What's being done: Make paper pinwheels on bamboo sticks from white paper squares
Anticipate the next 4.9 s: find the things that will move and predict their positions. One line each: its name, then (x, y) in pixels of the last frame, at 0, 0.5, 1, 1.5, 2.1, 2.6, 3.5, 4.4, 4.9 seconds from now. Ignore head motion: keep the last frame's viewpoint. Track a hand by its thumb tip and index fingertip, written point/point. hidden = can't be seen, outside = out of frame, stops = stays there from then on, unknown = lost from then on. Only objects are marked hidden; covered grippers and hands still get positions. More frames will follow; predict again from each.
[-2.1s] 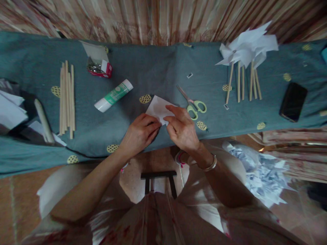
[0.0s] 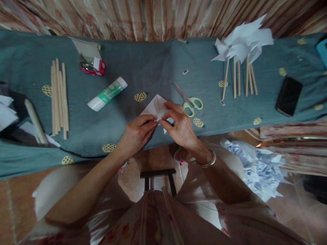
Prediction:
left hand: (156, 128)/(159, 125) (155, 127)/(158, 125) (155, 127)/(159, 124) (155, 127)/(159, 125) (155, 127)/(159, 125) (146, 120)/(149, 119) (153, 131)/(154, 130) (155, 134)/(159, 131) (156, 134)/(159, 132)
right hand: (160, 120)/(161, 122) (160, 121)/(162, 121) (164, 121)/(157, 119) (166, 124)/(154, 118) (166, 123)/(155, 119) (171, 111)/(164, 103) (168, 126)/(161, 121) (161, 125)/(161, 126) (161, 125)/(161, 125)

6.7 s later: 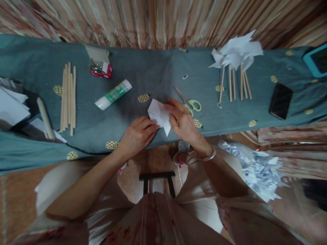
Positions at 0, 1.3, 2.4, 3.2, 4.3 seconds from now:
right hand: (172, 115)/(163, 107) (170, 124)/(163, 119) (170, 126)/(159, 123) (173, 129)/(165, 126) (162, 123)/(161, 125)

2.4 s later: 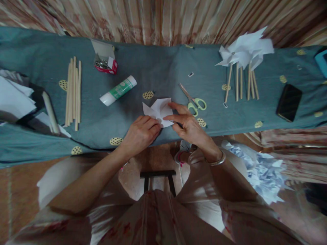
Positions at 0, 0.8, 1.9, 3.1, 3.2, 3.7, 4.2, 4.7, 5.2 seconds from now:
right hand: (174, 123)/(163, 121) (177, 127)/(169, 124) (166, 121)/(165, 123) (163, 119)/(164, 122) (162, 119)/(164, 122) (164, 119)/(165, 120) (165, 120)/(164, 120) (165, 120)/(160, 118) (166, 123)/(156, 120)

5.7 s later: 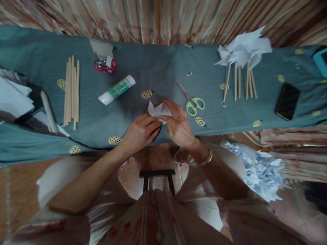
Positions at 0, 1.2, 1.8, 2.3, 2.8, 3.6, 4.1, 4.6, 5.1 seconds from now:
left hand: (159, 129)/(162, 126) (151, 123)/(155, 122) (156, 126)/(156, 121) (156, 130)/(159, 120) (158, 129)/(159, 129) (153, 129)/(160, 125) (155, 130)/(159, 128) stops
right hand: (166, 120)/(159, 119) (174, 111)/(170, 105) (173, 115)/(170, 106) (173, 117)/(170, 110) (173, 118)/(170, 115) (162, 121)/(162, 122) (158, 121)/(161, 121) stops

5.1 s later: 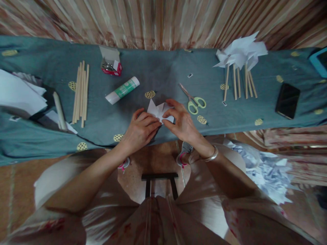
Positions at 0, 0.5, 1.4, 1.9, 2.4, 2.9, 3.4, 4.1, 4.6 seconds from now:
left hand: (158, 128)/(163, 125) (157, 128)/(163, 125) (158, 127)/(163, 125) (146, 118)/(155, 114) (152, 115)/(155, 115) (153, 114)/(156, 115) (155, 112)/(156, 114) stops
right hand: (160, 120)/(163, 119) (161, 119)/(162, 118) (160, 120)/(159, 117) (165, 122)/(158, 120) (167, 123)/(159, 118) (165, 121)/(158, 120) stops

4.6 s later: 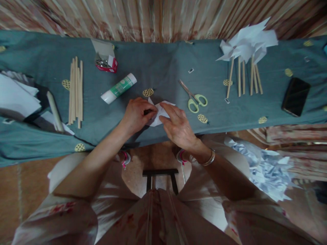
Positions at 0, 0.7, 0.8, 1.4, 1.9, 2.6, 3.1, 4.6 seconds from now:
white paper pinwheel: (158, 112) (158, 111) (158, 112) (158, 112) (158, 112) (155, 110) (150, 110) (133, 99)
left hand: (155, 111)/(157, 114) (156, 112)/(157, 115) (156, 112)/(157, 115) (156, 112)/(158, 115) (155, 112)/(157, 114) (141, 112)/(139, 99) (139, 110)/(144, 110) (134, 104)/(126, 87)
right hand: (164, 121)/(156, 119) (163, 121)/(155, 118) (164, 121)/(156, 119) (166, 120)/(157, 116) (162, 124)/(156, 117) (163, 116)/(156, 117) (158, 113)/(150, 110) (133, 122)/(131, 106)

